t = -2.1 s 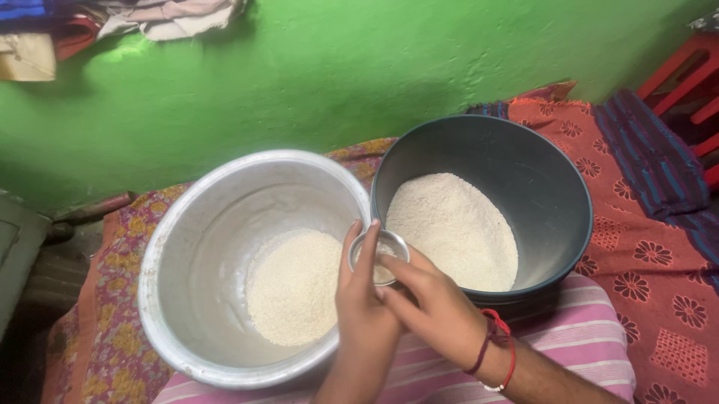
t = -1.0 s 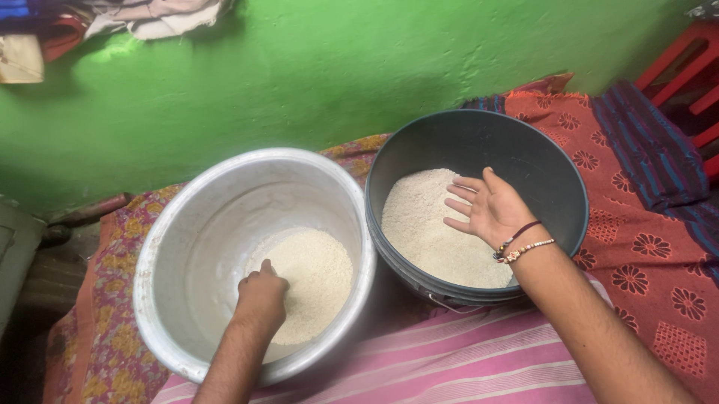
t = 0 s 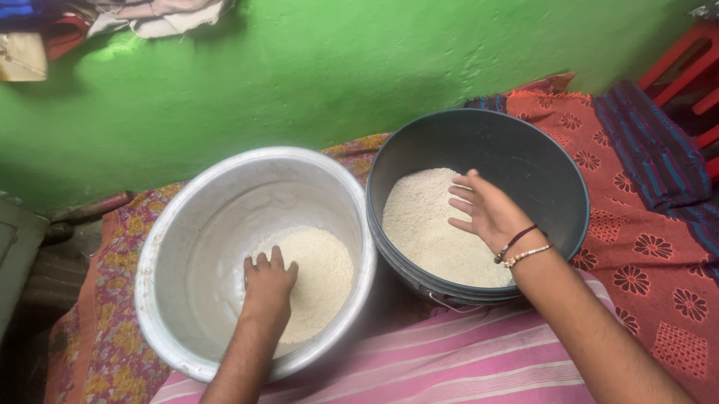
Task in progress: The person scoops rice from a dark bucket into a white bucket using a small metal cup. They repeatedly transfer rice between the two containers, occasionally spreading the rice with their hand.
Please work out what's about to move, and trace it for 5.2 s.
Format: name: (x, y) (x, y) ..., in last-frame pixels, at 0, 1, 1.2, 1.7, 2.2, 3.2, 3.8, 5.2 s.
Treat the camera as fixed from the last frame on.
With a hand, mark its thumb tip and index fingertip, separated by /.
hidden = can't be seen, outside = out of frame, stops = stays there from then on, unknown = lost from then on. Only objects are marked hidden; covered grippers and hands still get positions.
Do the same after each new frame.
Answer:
small metal cup: hidden (433, 200) (450, 228) (473, 251) (414, 252) (437, 207) (408, 221) (270, 274)
left hand: (269, 297)/(290, 266) (324, 257)/(307, 220) (284, 275)/(281, 251) (289, 274)/(288, 259) (291, 273)/(289, 258) (294, 272)/(294, 256) (402, 274)/(388, 208) (269, 304)/(284, 294)
right hand: (473, 173)/(453, 182) (425, 226)/(431, 204) (451, 249)/(462, 234) (474, 261)/(481, 248) (421, 273)/(423, 264) (433, 230)/(437, 209) (407, 247)/(409, 220) (476, 173)/(449, 187)

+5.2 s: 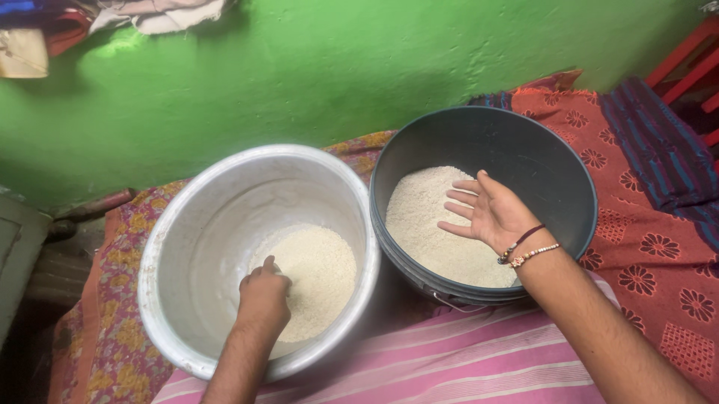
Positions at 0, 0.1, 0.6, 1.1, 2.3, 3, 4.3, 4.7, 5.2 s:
small metal cup: (273, 273) (273, 273) hidden hidden (432, 206) (449, 245) (415, 219) (424, 212) (395, 234)
left hand: (272, 303)/(287, 292) (272, 302)/(286, 292) (270, 296)/(283, 285) (268, 296)/(284, 276) (355, 259)/(333, 210) (288, 273)/(284, 253) (293, 272)/(290, 254) (304, 261)/(300, 231) (402, 277)/(395, 205)
right hand: (481, 171)/(454, 185) (482, 171)/(455, 184) (478, 173)/(452, 186) (487, 170)/(453, 183) (424, 238)/(430, 199) (452, 256)/(464, 246) (420, 241)/(420, 222) (423, 238)/(419, 217) (405, 267)/(392, 227)

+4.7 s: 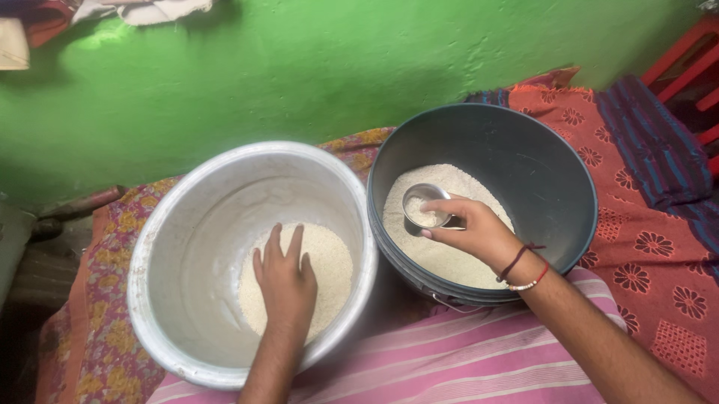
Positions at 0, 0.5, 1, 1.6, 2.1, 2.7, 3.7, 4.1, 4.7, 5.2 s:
small metal cup: (426, 208) (400, 230) (309, 254) (269, 273) hidden hidden (383, 241) (447, 193) (453, 198) (449, 202)
left hand: (303, 258)/(299, 227) (407, 274)/(401, 201) (325, 270)/(327, 234) (271, 304)/(285, 291) (265, 302)/(282, 290) (265, 294)/(276, 281) (391, 277)/(376, 208) (313, 295)/(296, 249) (313, 306)/(310, 255) (295, 291)/(277, 267)
right hand: (425, 234)/(421, 212) (410, 263)/(397, 223) (439, 197)/(418, 195) (492, 163)/(456, 177) (502, 160)/(454, 174) (498, 161)/(455, 176) (389, 275)/(376, 243) (440, 218)/(448, 197) (446, 221)/(456, 203) (445, 225)/(454, 207)

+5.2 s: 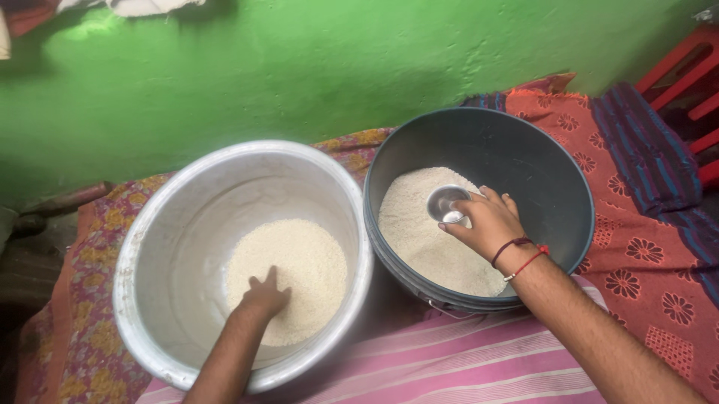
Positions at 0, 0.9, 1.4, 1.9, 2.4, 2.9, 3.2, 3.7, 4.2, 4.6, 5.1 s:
small metal cup: (448, 205) (450, 209) (448, 211) (447, 214) (447, 217) (446, 218) (447, 219) (448, 222) (447, 224) (446, 226) (445, 231)
left hand: (289, 291)/(271, 266) (259, 275)/(249, 258) (339, 264)/(330, 255) (331, 297)/(336, 294) (270, 266)/(253, 250) (321, 267)/(318, 252) (320, 274)/(327, 248) (286, 271)/(269, 261) (268, 314)/(265, 311) (293, 325)/(289, 322) (295, 281)/(289, 269)
right hand: (443, 229)/(453, 211) (445, 234)/(453, 214) (445, 236)/(452, 218) (443, 238)/(450, 219) (445, 241)/(452, 222) (443, 242)/(450, 223) (445, 242)/(452, 224) (446, 246)/(451, 228) (448, 249)/(454, 232) (448, 250)/(453, 233) (446, 256)/(457, 243)

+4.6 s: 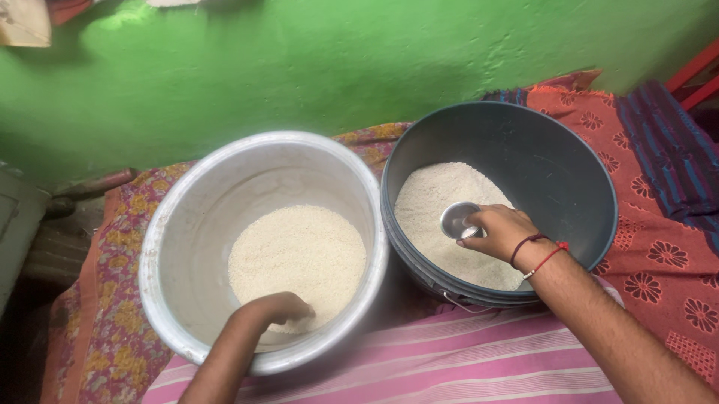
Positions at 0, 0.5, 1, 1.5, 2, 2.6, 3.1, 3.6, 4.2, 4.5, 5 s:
small metal cup: (461, 221) (460, 226) (469, 223) (446, 220) (419, 216) (416, 204) (344, 232) (275, 257) (259, 256) (258, 256) (341, 235)
left hand: (305, 312)/(301, 310) (309, 268)/(303, 258) (302, 249)/(296, 229) (303, 249)/(297, 232) (302, 249)/(300, 234) (394, 248)/(379, 195) (362, 250)/(340, 202) (275, 280)/(289, 265) (274, 276)/(277, 262) (274, 277)/(293, 244) (348, 255)/(343, 206)
right hand: (461, 245)/(468, 228) (460, 251)/(471, 239) (474, 239)/(485, 231) (449, 242)/(455, 233) (431, 237)/(425, 218) (415, 239)/(406, 204) (406, 230)/(386, 215) (473, 181)/(465, 181) (482, 173)/(461, 182) (478, 174)/(462, 180) (418, 243)/(404, 227)

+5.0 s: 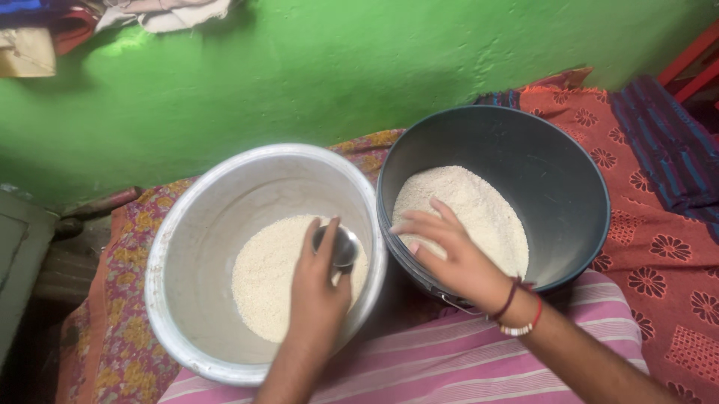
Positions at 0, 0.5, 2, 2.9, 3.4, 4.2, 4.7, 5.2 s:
small metal cup: (336, 247) (414, 217) (409, 209) (407, 214) (314, 255) (258, 278) (297, 264) (362, 241)
left hand: (345, 266)/(337, 218) (385, 258)/(361, 206) (302, 266)/(299, 249) (388, 264)/(373, 205) (331, 269)/(329, 237) (275, 296)/(278, 280) (274, 295)/(293, 254) (375, 262)/(354, 206)
right hand: (414, 251)/(398, 236) (414, 246)/(405, 217) (418, 227)/(418, 212) (411, 250)/(396, 211) (423, 209)/(407, 195) (480, 168)/(452, 184) (467, 174)/(450, 182) (399, 271)/(381, 247)

